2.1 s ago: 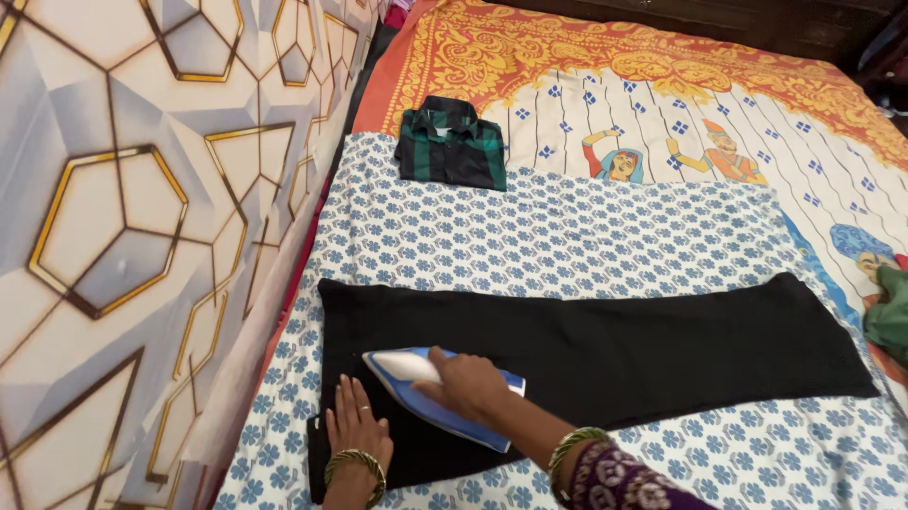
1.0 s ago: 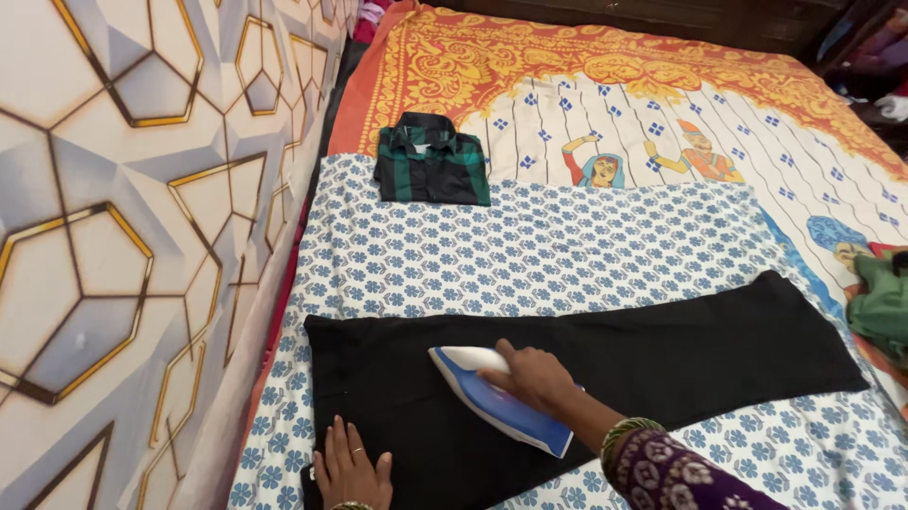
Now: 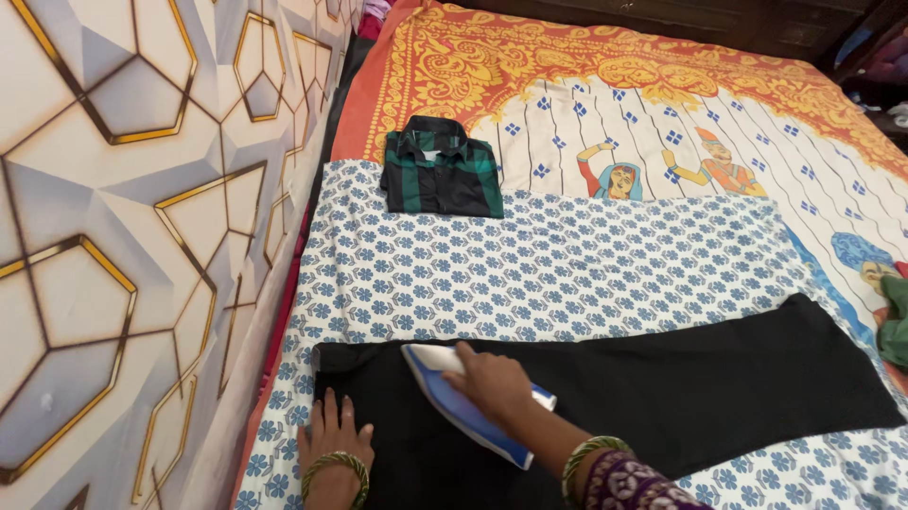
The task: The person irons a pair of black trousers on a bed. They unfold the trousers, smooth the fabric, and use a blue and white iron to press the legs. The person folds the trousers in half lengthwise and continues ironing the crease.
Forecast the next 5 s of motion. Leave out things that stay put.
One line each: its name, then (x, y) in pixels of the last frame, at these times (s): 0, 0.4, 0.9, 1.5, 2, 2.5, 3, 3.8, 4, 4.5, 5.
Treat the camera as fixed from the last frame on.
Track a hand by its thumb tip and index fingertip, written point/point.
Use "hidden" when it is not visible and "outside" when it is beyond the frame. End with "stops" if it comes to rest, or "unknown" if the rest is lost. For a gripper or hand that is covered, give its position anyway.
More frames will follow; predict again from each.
blue and white clothes iron: (477, 399) (485, 394) (438, 383) (468, 373) (415, 389) (411, 379) (404, 384) (408, 370) (435, 380) (422, 367) (495, 379)
left hand: (367, 426)/(345, 398) (359, 374)/(351, 337) (353, 379)/(336, 368) (332, 364)/(316, 354) (327, 370)/(295, 372) (326, 370)/(288, 375) (323, 365)/(290, 368) (326, 365)/(291, 366) (322, 368)/(287, 372) (326, 369)/(289, 373) (324, 359)/(280, 362)
right hand: (442, 375)/(466, 362) (464, 375)/(486, 356) (408, 371)/(431, 348) (437, 350)/(459, 337) (376, 380)/(397, 358) (366, 369)/(390, 349) (362, 362)/(386, 345) (366, 352)/(389, 332) (396, 361)/(421, 343) (386, 345)/(412, 331) (460, 357)/(482, 339)

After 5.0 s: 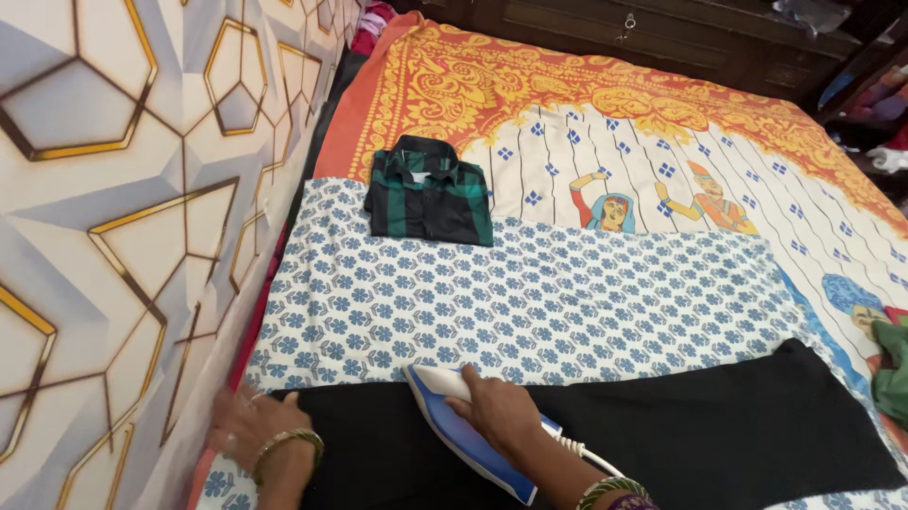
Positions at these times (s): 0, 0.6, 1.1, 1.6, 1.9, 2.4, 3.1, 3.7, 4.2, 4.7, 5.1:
blue and white clothes iron: (481, 426) (509, 417) (594, 428) (524, 466) (562, 477) (518, 495) outside outside outside outside outside
left hand: (296, 393)/(248, 394) (392, 419)/(364, 386) (382, 419)/(355, 389) (419, 477)/(390, 440) (415, 493)/(381, 454) outside outside outside outside outside outside
right hand: (444, 401)/(469, 380) (476, 398)/(494, 375) (567, 398)/(584, 379) (492, 459)/(504, 425) (530, 468)/(543, 438) (483, 479)/(504, 453) outside outside outside outside/(484, 507) (499, 508)/(530, 501)

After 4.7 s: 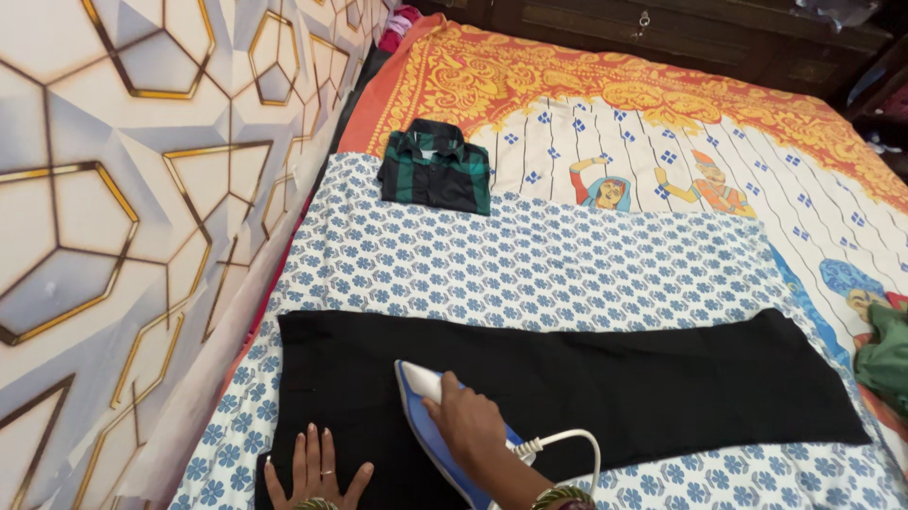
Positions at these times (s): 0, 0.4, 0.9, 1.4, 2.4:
blue and white clothes iron: (454, 431) (492, 429) (539, 441) (507, 436) (508, 423)
left hand: (365, 469)/(323, 436) (361, 469)/(319, 435) (366, 464)/(319, 434) (390, 429)/(368, 394) (390, 429)/(366, 396)
right hand: (424, 402)/(452, 394) (463, 392)/(489, 392) (518, 399)/(544, 401) (497, 401)/(523, 392) (492, 392)/(498, 358)

